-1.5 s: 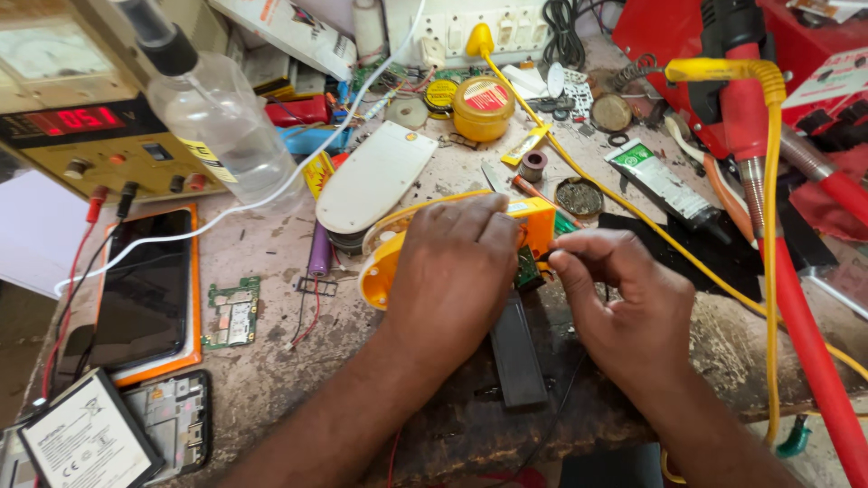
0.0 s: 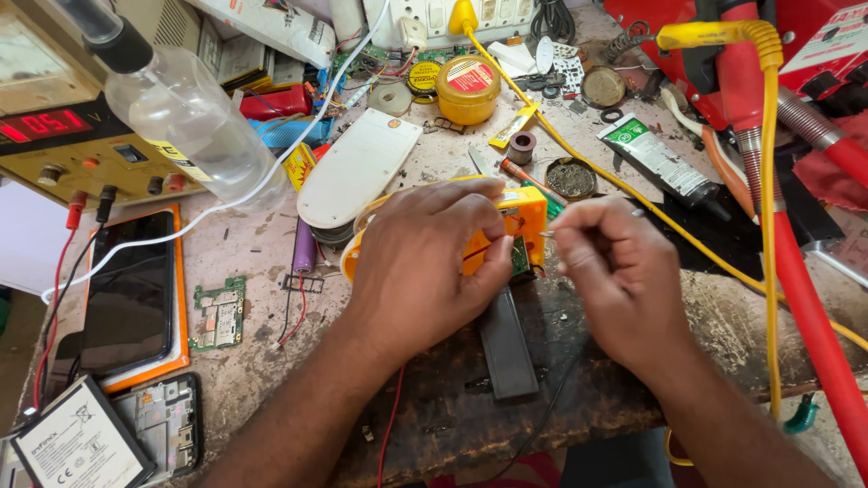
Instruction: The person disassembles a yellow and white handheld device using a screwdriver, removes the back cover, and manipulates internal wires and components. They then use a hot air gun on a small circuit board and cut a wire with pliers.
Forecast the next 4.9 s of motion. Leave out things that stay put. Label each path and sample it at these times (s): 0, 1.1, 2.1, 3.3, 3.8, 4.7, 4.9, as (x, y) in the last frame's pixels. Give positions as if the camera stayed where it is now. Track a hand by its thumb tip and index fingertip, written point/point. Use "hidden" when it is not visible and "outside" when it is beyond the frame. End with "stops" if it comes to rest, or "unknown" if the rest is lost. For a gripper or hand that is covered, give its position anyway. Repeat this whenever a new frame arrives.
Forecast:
thin red wire: (399, 386) (404, 395) (415, 429) (461, 395) (442, 407) (454, 416) (473, 419)
green-handled wire cutter pliers: hidden hidden hidden hidden hidden outside (708, 258)
left hand: (505, 244)/(488, 231) (527, 250)/(510, 233) (536, 279)/(515, 266) (553, 273)/(559, 287) (533, 256)/(545, 260) (563, 289)/(577, 288) (560, 268)/(574, 278)
right hand: (567, 233)/(564, 235) (576, 249)/(571, 221) (551, 272)/(561, 256) (629, 454)/(681, 456) (769, 374)/(833, 378) outside/(853, 451) (733, 296)/(778, 286)

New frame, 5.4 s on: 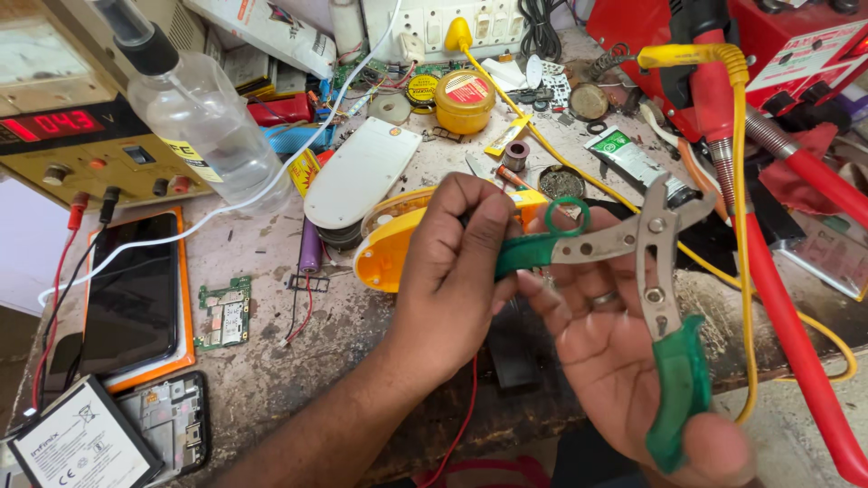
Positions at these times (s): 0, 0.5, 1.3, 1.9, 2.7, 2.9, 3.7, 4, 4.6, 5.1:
thin red wire: (475, 384) (483, 401) (490, 401) (474, 408) (458, 414) (445, 423) stops
green-handled wire cutter pliers: (648, 255) (649, 341) (588, 324) (680, 346) (592, 270) (600, 272) (612, 271) (596, 275) (595, 279) (590, 281)
left hand: (502, 207)/(509, 222) (531, 228)/(539, 237) (493, 222)/(503, 228) (514, 220)/(520, 223) (548, 245)/(550, 229) (550, 246)/(555, 226) (550, 249)/(556, 236) (547, 247)/(554, 237) (543, 250)/(551, 239) (546, 252)/(551, 245)
right hand: (713, 436)/(621, 219) (599, 371)/(644, 261) (544, 430)/(582, 238) (545, 423)/(660, 247) (574, 325)/(608, 227) (587, 334)/(614, 226) (596, 341)/(613, 234) (576, 332)/(607, 227) (578, 328)/(609, 249) (573, 327)/(602, 252)

